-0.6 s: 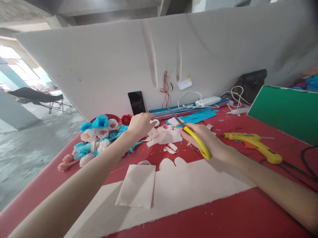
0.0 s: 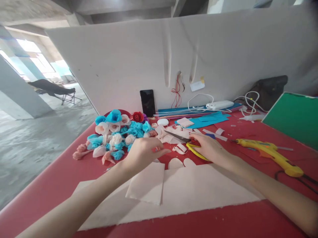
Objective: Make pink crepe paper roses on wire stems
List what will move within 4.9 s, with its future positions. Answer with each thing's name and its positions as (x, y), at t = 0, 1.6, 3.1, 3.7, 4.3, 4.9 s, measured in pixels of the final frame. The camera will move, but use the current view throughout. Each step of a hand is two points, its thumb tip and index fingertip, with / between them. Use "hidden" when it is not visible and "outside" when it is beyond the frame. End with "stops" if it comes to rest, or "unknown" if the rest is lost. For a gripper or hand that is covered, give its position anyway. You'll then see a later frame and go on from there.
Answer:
red and yellow handled scissors: (191, 145) (181, 147) stops
folded pink crepe paper square: (148, 182) (148, 182) (149, 181) (153, 168) (169, 152) (175, 156)
left hand: (169, 149)/(163, 153) (178, 193)/(179, 195) (134, 195)/(148, 190) (132, 163)/(141, 169) (166, 161)/(171, 180) (173, 172)/(179, 168)
right hand: (191, 145)/(188, 140) (174, 133)/(179, 136) (183, 140)/(174, 135) (165, 160)/(169, 167) (198, 127)/(198, 139) (200, 146)/(194, 146)

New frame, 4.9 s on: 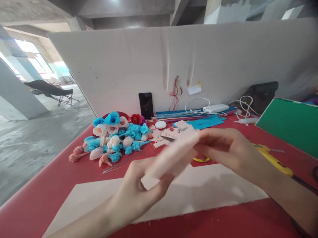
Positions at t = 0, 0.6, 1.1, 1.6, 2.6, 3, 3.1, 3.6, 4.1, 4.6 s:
red and yellow handled scissors: (194, 152) (194, 152) (194, 152) (194, 152) (197, 135) (193, 142) (192, 144) (195, 140) (191, 153) (192, 153)
folded pink crepe paper square: (171, 157) (190, 185) (177, 164) (172, 161) (163, 148) (159, 146) (160, 146) (150, 123) (159, 114) (160, 115)
left hand: (169, 173)/(175, 169) (180, 182)/(183, 199) (176, 166)/(185, 176) (170, 162)/(172, 178) (169, 161)/(170, 156) (167, 158)/(167, 156) (169, 160)/(169, 160) (154, 131)/(157, 139) (160, 119)/(164, 121) (163, 120)/(166, 125)
right hand: (195, 148)/(189, 148) (196, 154)/(187, 159) unknown

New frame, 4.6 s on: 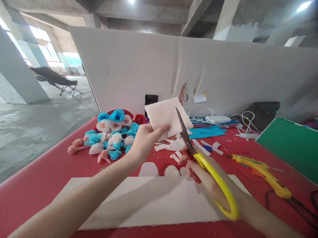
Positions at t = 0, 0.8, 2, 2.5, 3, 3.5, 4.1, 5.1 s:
red and yellow handled scissors: (199, 161) (198, 160) (200, 162) (197, 161) (200, 161) (199, 153) (199, 156) (199, 156)
folded pink crepe paper square: (168, 119) (163, 115) (172, 122) (175, 126) (177, 131) (174, 136) (167, 125) (171, 129)
left hand: (172, 124)/(173, 129) (168, 123)/(161, 138) (176, 129)/(173, 146) (178, 131)/(177, 142) (180, 136)/(181, 146) (180, 140)/(180, 146) (173, 129)/(174, 134) (178, 134)/(177, 140)
right hand: (186, 156)/(180, 155) (184, 162)/(179, 166) (184, 154)/(185, 163) (183, 157)/(178, 158) (186, 152)/(189, 179) (186, 147)/(186, 160) (191, 164)/(182, 152) (186, 152)/(180, 157)

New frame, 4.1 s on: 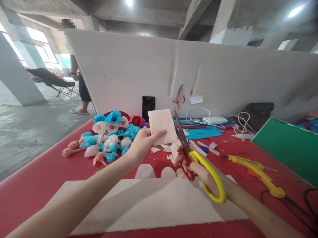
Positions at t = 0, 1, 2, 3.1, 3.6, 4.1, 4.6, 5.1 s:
left hand: (168, 131)/(170, 135) (173, 135)/(173, 142) (168, 133)/(170, 136) (172, 135)/(174, 142) (172, 136)/(172, 143) (171, 135)/(171, 141) (166, 132)/(167, 136) (168, 133)/(167, 139)
right hand: (186, 166)/(178, 153) (181, 153)/(176, 159) (179, 159)/(179, 170) (179, 156)/(177, 169) (179, 153)/(176, 156) (181, 153)/(178, 161) (180, 154)/(178, 160) (181, 165)/(175, 161)

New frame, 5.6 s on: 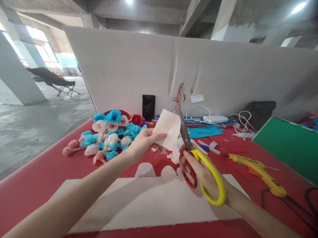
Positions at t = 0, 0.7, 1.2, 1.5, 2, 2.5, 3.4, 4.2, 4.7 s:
red and yellow handled scissors: (195, 156) (195, 156) (189, 161) (192, 159) (197, 156) (198, 149) (197, 159) (198, 158) (198, 154)
folded pink crepe paper square: (166, 129) (162, 124) (164, 126) (166, 128) (168, 133) (168, 127) (171, 129) (169, 127) (165, 124)
left hand: (170, 136)/(169, 142) (161, 130)/(159, 137) (163, 131)/(159, 141) (164, 134)/(158, 144) (167, 139)/(160, 149) (170, 132)/(166, 142) (177, 137)/(178, 139) (173, 136)/(172, 138) (170, 134)/(169, 135)
right hand: (183, 149)/(179, 155) (182, 149)/(183, 163) (176, 167)/(172, 161) (179, 162)/(174, 158) (184, 147)/(183, 172) (183, 146)/(181, 153) (185, 151)/(181, 169) (182, 149)/(188, 165) (185, 149)/(183, 165)

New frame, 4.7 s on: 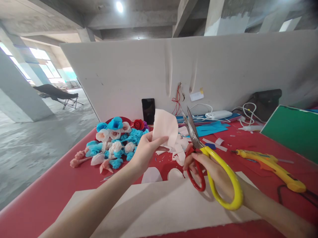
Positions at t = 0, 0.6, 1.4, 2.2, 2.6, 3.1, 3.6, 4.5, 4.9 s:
left hand: (172, 137)/(171, 138) (176, 141)/(175, 143) (175, 142)/(171, 147) (171, 141)/(167, 144) (171, 140)/(170, 141) (174, 143)/(171, 149) (172, 143)/(171, 146) stops
right hand: (189, 150)/(188, 168) (188, 153)/(182, 159) (189, 152)/(194, 172) (189, 148)/(194, 167) (188, 156)/(183, 158) (188, 150)/(186, 161) (187, 150)/(194, 167) (187, 151)/(189, 166) (187, 150)/(193, 168)

